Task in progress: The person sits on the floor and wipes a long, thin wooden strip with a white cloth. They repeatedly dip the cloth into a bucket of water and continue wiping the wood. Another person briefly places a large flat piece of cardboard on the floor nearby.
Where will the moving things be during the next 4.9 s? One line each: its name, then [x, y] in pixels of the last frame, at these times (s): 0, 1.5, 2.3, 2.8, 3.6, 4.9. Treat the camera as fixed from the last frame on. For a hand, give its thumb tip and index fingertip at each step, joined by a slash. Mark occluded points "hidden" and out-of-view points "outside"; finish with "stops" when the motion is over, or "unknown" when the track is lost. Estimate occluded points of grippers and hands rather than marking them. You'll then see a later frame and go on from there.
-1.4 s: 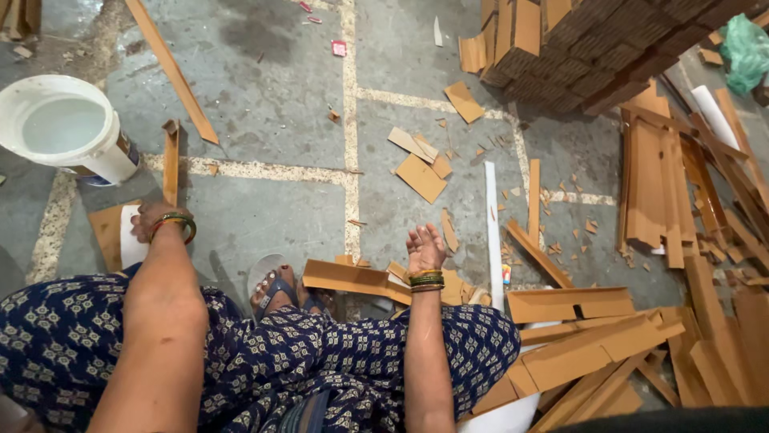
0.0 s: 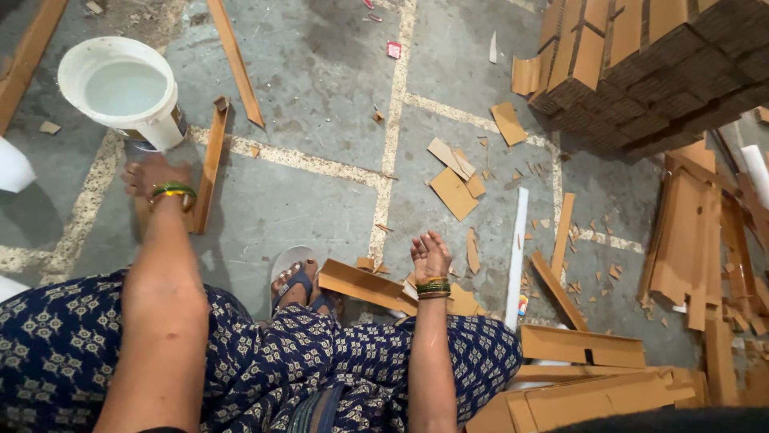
short brown angled strip: [210, 166] [238, 126] [372, 147] [362, 175] [358, 183] [238, 175]
small brown cardboard scrap: [221, 103] [234, 71] [363, 77] [339, 86] [219, 111] hidden
left hand: [191, 165]/[159, 159] [236, 147]/[233, 149] [369, 184]/[371, 184] [323, 114]/[311, 91] [212, 102]/[205, 112] [238, 122]/[249, 126]
right hand: [426, 236]/[431, 231] [425, 235]/[430, 229] [366, 214]/[385, 184] [397, 237]/[385, 209] [380, 231]/[367, 213] [511, 263]/[512, 261]

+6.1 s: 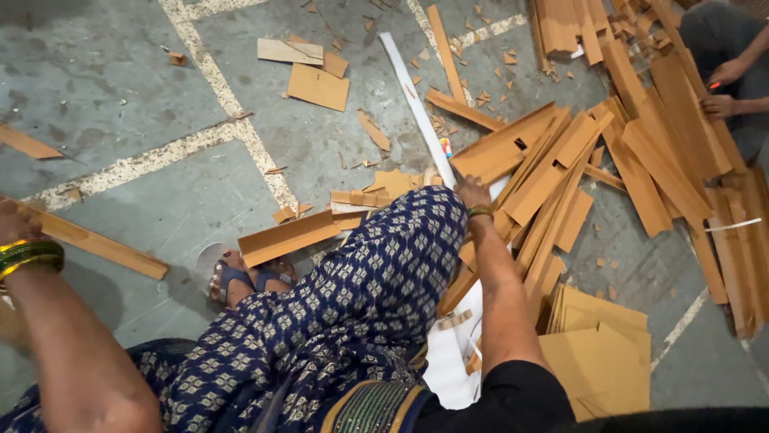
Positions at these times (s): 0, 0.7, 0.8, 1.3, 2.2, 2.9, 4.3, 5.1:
long brown angled strip: hidden [190, 64] [146, 95] [38, 145] outside outside outside [72, 190]
white foam wiping cloth: [13, 337] [13, 337] [13, 337] [13, 337] [13, 337] [1, 287] [93, 219] [134, 165]
left hand: [35, 189]/[42, 186] outside outside outside outside outside outside outside
right hand: [458, 190]/[457, 184] [241, 69]/[252, 73] [228, 97]/[238, 101] [380, 80]/[379, 76] [51, 312]/[67, 296] [63, 267]/[31, 271] [143, 217]/[115, 204] [213, 155]/[161, 96]

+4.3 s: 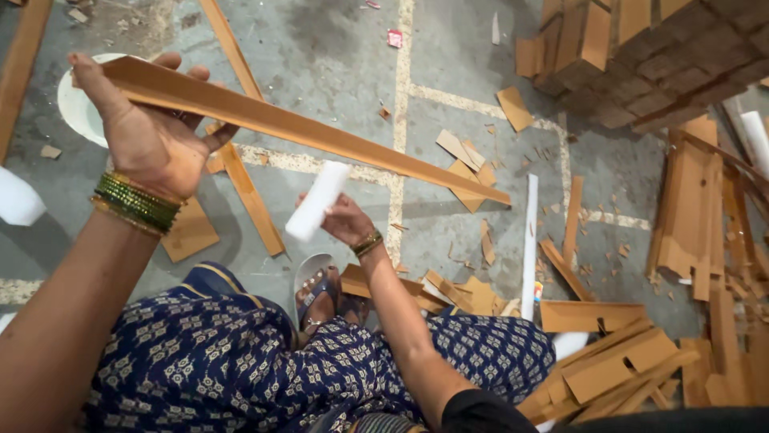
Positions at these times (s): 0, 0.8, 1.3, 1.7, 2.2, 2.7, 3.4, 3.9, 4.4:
long brown angled strip: [306, 132] [366, 193] [362, 207] [368, 202] [352, 194] [358, 200] [362, 207] [361, 202] [372, 201]
white foam wiping cloth: [317, 201] [474, 247] [349, 143] [142, 74] [82, 79] [39, 45] [140, 74] outside [411, 203]
left hand: [65, 68]/[172, 69] [130, 138]/[225, 123] [186, 174]/[220, 171] [178, 183]/[210, 177] [170, 188]/[206, 179] [175, 187]/[208, 179] [164, 198]/[206, 183] [157, 190]/[215, 164] [196, 169]/[261, 152]
right hand: [328, 213]/[313, 191] [456, 223]/[451, 168] [366, 133]/[353, 122] [158, 102]/[159, 71] [135, 105]/[119, 78] [120, 89]/[102, 61] [179, 77]/[164, 82] outside [433, 187]/[418, 162]

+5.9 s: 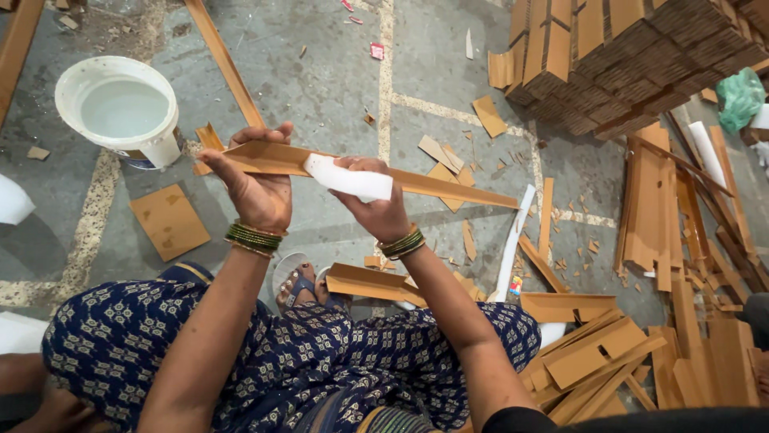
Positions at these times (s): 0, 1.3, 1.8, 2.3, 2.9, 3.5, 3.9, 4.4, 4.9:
long brown angled strip: [367, 176] [367, 173] [362, 169] [366, 172] [357, 174] [363, 179] [368, 187] [383, 184] [383, 189]
white foam wiping cloth: [350, 179] [377, 185] [349, 142] [414, 131] [398, 139] [380, 112] [390, 125] [458, 133] [449, 134]
left hand: [200, 158]/[255, 139] [194, 154]/[254, 144] [200, 154]/[243, 109] [228, 149]/[259, 115] [226, 151]/[256, 128] [235, 160]/[266, 138] [236, 172]/[263, 152] [230, 171]/[264, 160] [226, 175]/[271, 184]
right hand: [334, 189]/[350, 171] [366, 191]/[375, 175] [326, 156]/[339, 142] [393, 134]/[410, 128] [377, 139]/[396, 129] [365, 119]/[389, 105] [374, 137]/[398, 130] [444, 139]/[455, 131] [439, 142]/[445, 133]

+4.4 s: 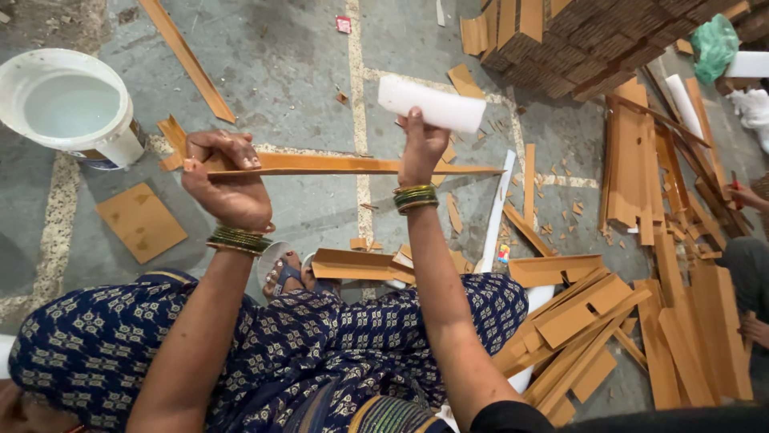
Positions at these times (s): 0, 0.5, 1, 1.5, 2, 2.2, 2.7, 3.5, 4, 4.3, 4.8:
long brown angled strip: [354, 166] [354, 171] [343, 165] [334, 155] [380, 156] [391, 157] [405, 153] [347, 157] [351, 164] [337, 170] [335, 169]
white foam wiping cloth: [431, 105] [423, 107] [377, 159] [408, 139] [349, 145] [335, 136] [367, 152] [398, 161] [307, 182] [267, 183] [250, 176]
left hand: [185, 165]/[224, 151] [179, 170]/[232, 175] [170, 176]/[228, 149] [142, 158]/[208, 137] [180, 185]/[248, 169] [189, 197]/[250, 181] [190, 196]/[250, 180] [146, 152]/[211, 126] [130, 163]/[204, 113] [132, 155]/[205, 108] [128, 162]/[210, 105]
right hand: [418, 113]/[428, 103] [413, 116]/[418, 106] [367, 155]/[386, 153] [400, 157]/[409, 137] [340, 174]/[350, 144] [328, 174]/[341, 135] [356, 166]/[362, 147] [384, 174]/[391, 161] [291, 186]/[307, 170] [254, 188]/[265, 170] [230, 174]/[248, 164]

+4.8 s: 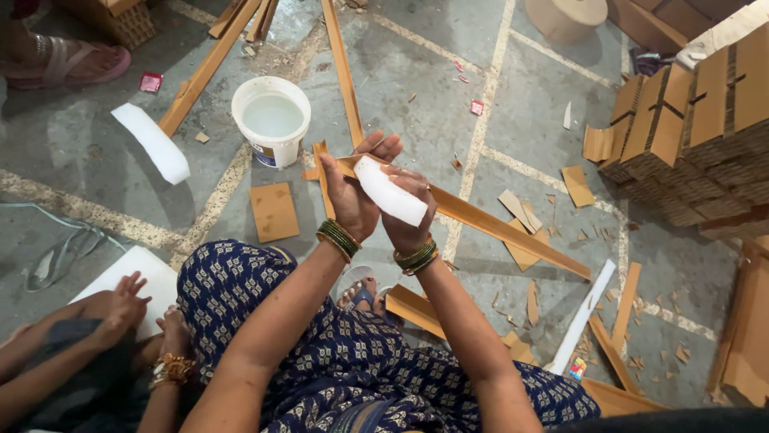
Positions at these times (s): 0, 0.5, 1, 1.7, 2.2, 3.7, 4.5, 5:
long brown angled strip: [454, 208] [460, 214] [467, 222] [467, 217] stops
white foam wiping cloth: [390, 191] [403, 165] [459, 176] [488, 180] stops
left hand: [317, 157]/[380, 135] [315, 162]/[374, 135] [310, 158]/[364, 140] [311, 157]/[364, 143] [313, 158]/[366, 143] stops
right hand: [376, 186]/[394, 182] [374, 170]/[386, 158] [463, 182]/[449, 172] [494, 185]/[481, 176] [491, 185]/[477, 176] stops

